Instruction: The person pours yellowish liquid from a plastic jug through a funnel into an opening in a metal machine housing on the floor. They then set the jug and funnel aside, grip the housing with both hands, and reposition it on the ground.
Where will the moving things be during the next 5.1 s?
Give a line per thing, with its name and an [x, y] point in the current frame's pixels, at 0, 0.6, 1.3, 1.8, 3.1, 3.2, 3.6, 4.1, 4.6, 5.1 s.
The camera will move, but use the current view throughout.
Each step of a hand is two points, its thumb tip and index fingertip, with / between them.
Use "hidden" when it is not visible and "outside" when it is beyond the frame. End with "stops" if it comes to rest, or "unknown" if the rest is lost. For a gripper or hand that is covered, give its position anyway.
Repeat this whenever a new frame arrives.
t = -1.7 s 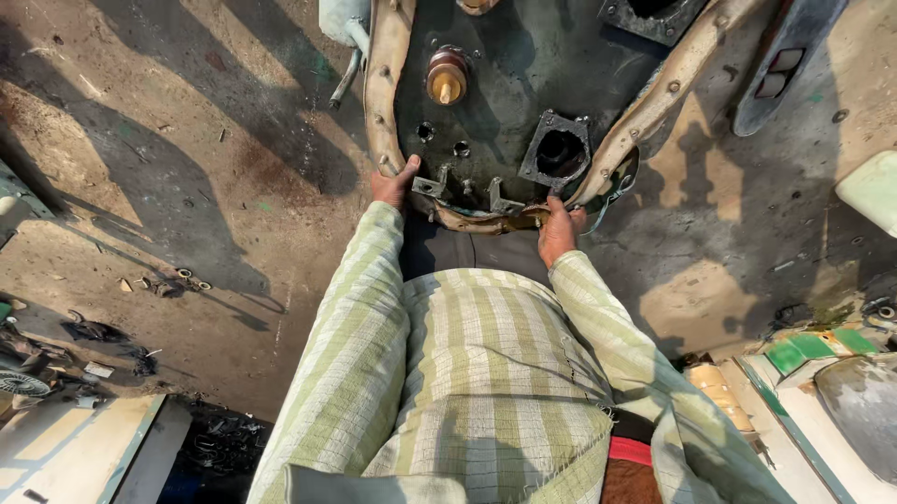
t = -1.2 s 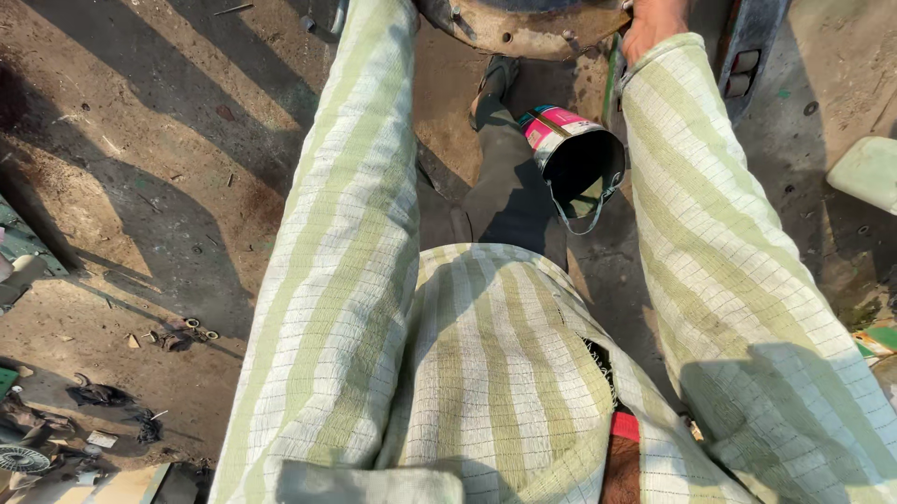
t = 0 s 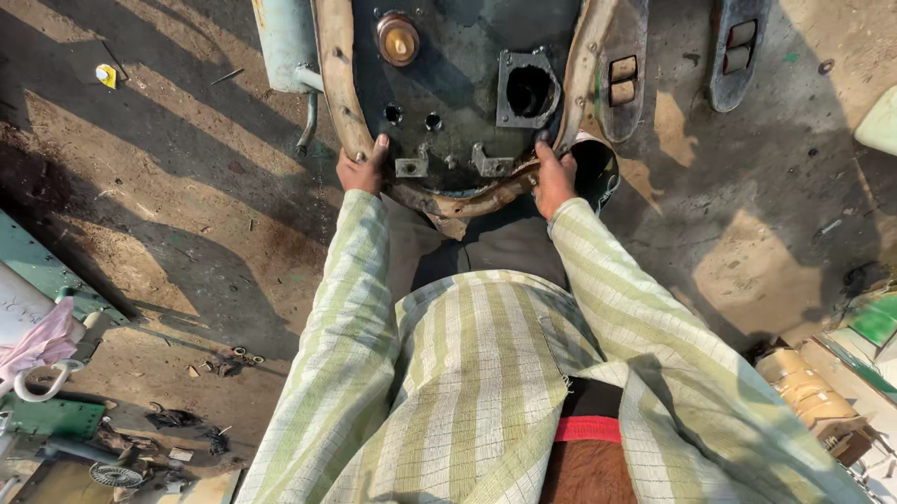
oval metal machine housing with brass terminals: [462, 63] [522, 15] [427, 20] [427, 13] [477, 29] [431, 4] outside outside outside [529, 50]
left hand: [385, 133]/[365, 134] [440, 86]/[412, 87] [329, 70]/[313, 69] [341, 68]/[323, 65] [400, 120]/[371, 102] [341, 85]/[317, 75] [329, 82]/[327, 81] [399, 129]/[386, 130] [422, 163]/[410, 161] [382, 198]/[369, 187]
right hand: [539, 145]/[549, 143] [602, 61]/[607, 62] [524, 101]/[543, 106] [537, 92]/[551, 107] [564, 87]/[575, 93] [527, 93]/[536, 89] [519, 103]/[533, 112] [606, 118]/[612, 135] [632, 157]/[638, 165] [586, 232]/[594, 229]

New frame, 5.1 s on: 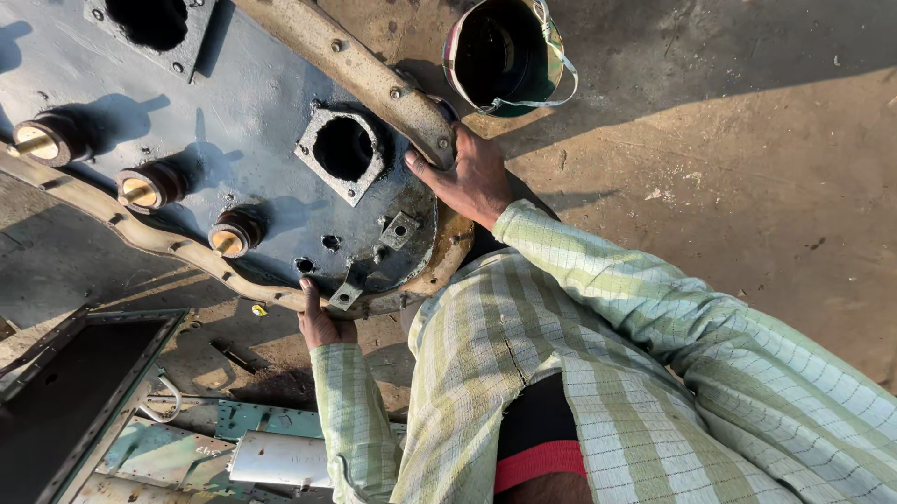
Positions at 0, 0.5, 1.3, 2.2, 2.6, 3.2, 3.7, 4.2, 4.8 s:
oval metal machine housing with brass terminals: [217, 126] [329, 142] [664, 46] outside outside outside outside outside outside
left hand: [301, 285]/[309, 278] [394, 305]/[395, 293] [646, 231]/[615, 227] [823, 53]/[763, 91] [872, 19]/[788, 73] [873, 16]/[809, 62] [867, 60]/[810, 99] [845, 46]/[784, 88] [775, 2]/[740, 37]
right hand: [412, 160]/[440, 137] [531, 175]/[555, 159] outside outside outside outside outside outside outside

